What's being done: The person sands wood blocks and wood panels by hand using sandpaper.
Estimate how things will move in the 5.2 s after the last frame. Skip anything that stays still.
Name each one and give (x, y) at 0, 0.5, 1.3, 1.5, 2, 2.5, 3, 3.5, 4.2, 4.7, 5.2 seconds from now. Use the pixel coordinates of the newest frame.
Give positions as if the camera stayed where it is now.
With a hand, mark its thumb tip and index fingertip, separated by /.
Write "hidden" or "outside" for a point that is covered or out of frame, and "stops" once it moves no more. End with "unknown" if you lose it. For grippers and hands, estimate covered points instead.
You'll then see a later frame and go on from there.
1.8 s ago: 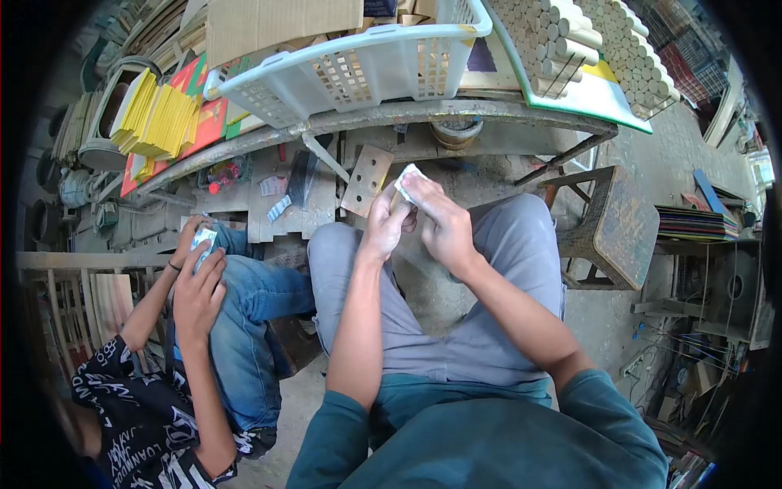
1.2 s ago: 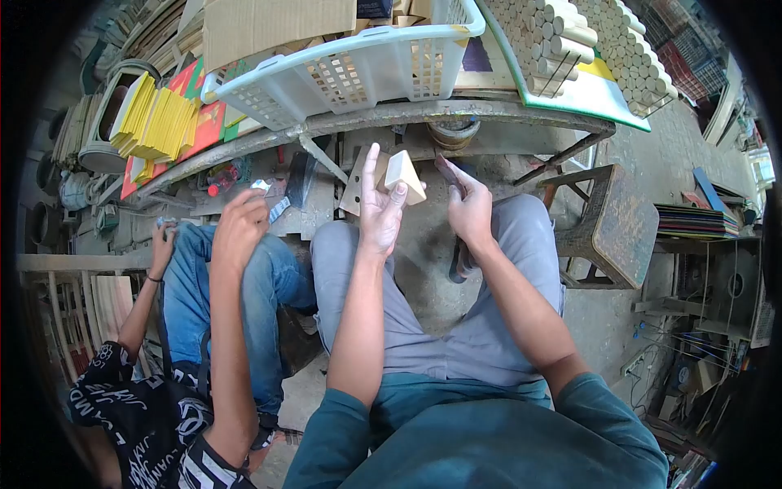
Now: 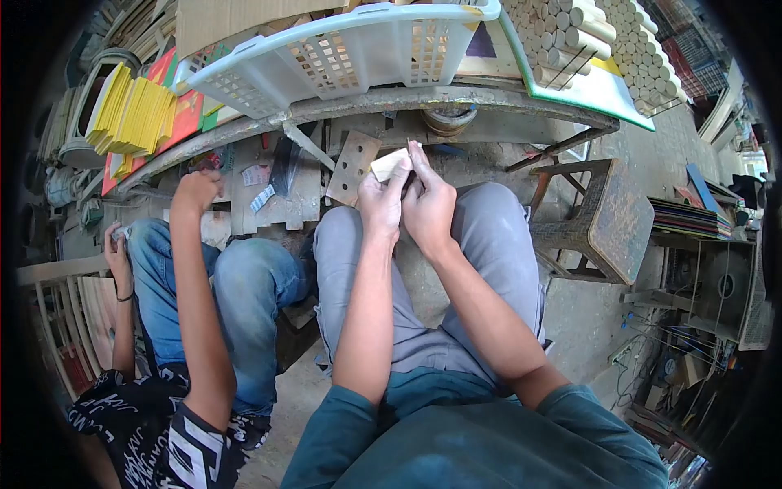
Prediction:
small pale wood block: (390, 165) (391, 172) (383, 183) (378, 192) (377, 205) (377, 254) (366, 275) (371, 275) (381, 263) (374, 261) (368, 260)
folded piece of sandpaper: (412, 150) (408, 150) (401, 164) (396, 168) (394, 192) (393, 261) (374, 291) (384, 278) (395, 259) (387, 262) (383, 260)
left hand: (395, 160)/(402, 155) (406, 176)/(399, 158) (390, 185)/(386, 168) (387, 186)/(386, 170) (385, 207)/(384, 187) (386, 249)/(387, 236) (375, 275)/(374, 264) (380, 272)/(384, 257) (389, 261)/(392, 247) (380, 259)/(380, 241) (379, 254)/(380, 238)
right hand: (418, 179)/(412, 147) (414, 179)/(408, 149) (402, 192)/(396, 162) (397, 193)/(391, 166) (396, 214)/(388, 184) (392, 260)/(387, 234) (383, 304)/(368, 283) (383, 292)/(379, 267) (395, 272)/(390, 252) (391, 268)/(385, 250) (385, 270)/(378, 248)

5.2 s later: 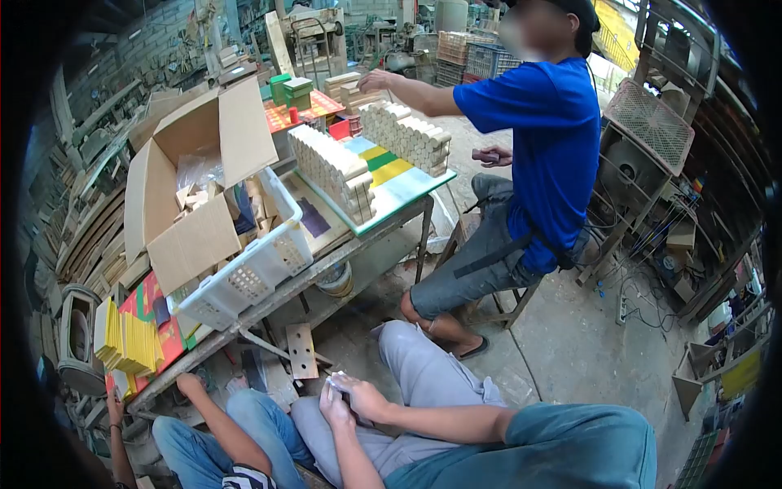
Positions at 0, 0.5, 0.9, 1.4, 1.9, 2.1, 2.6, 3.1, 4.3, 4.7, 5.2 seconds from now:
folded piece of sandpaper: (338, 381) (343, 375) (339, 376) (336, 376) (342, 369) (343, 364) (334, 372) (338, 370) (339, 366) (354, 359) (340, 368)
right hand: (344, 387)/(331, 376) (348, 386)/(340, 376) (346, 385)/(336, 373) (344, 389)/(332, 375) (349, 382)/(338, 369) (347, 379)/(334, 365) (344, 383)/(331, 370) (346, 382)/(336, 371) (346, 378)/(336, 368) (362, 368)/(350, 357) (345, 380)/(330, 367)

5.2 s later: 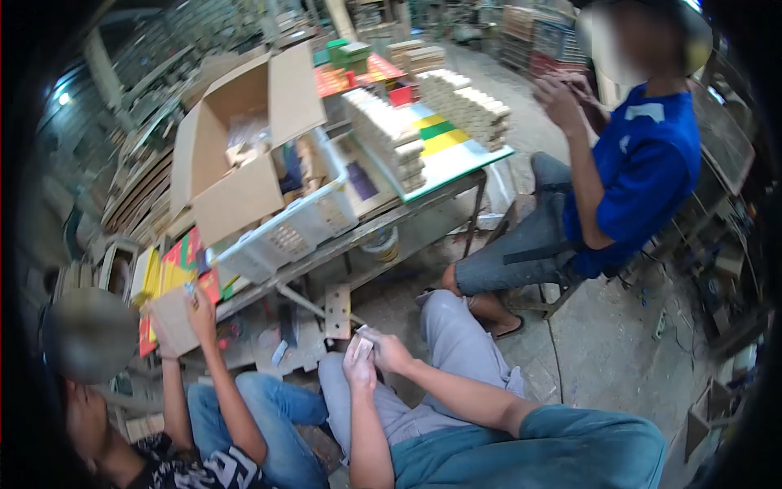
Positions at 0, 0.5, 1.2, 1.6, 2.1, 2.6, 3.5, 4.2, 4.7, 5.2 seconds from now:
right hand: (370, 346)/(358, 331) (368, 349)/(360, 336) (375, 351)/(369, 339) (374, 353)/(365, 338) (371, 347)/(357, 337) (372, 337)/(357, 326) (373, 351)/(364, 338) (378, 350)/(367, 334) (383, 342)/(373, 325) (372, 351)/(360, 334)

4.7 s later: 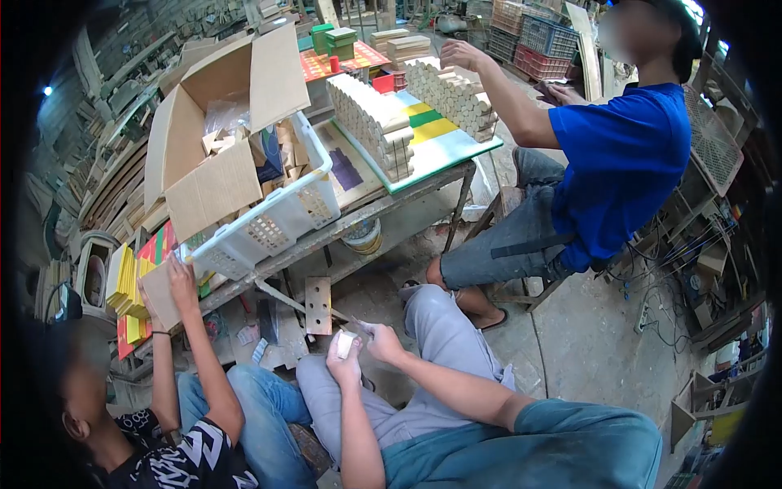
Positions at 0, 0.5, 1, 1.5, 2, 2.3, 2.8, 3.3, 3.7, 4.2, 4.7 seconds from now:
folded piece of sandpaper: (364, 326) (354, 334) (354, 327) (348, 336) (355, 331) (354, 331) (342, 338) (346, 336) (352, 339) (364, 332) (360, 336)
right hand: (370, 339)/(359, 322) (359, 349)/(346, 332) (357, 338)/(350, 324) (356, 347)/(346, 331) (358, 341)/(349, 326) (361, 344)/(350, 329) (361, 351)/(341, 337) (360, 348)/(346, 334) (362, 351)/(350, 339) (372, 343)/(360, 330) (365, 350)/(352, 336)

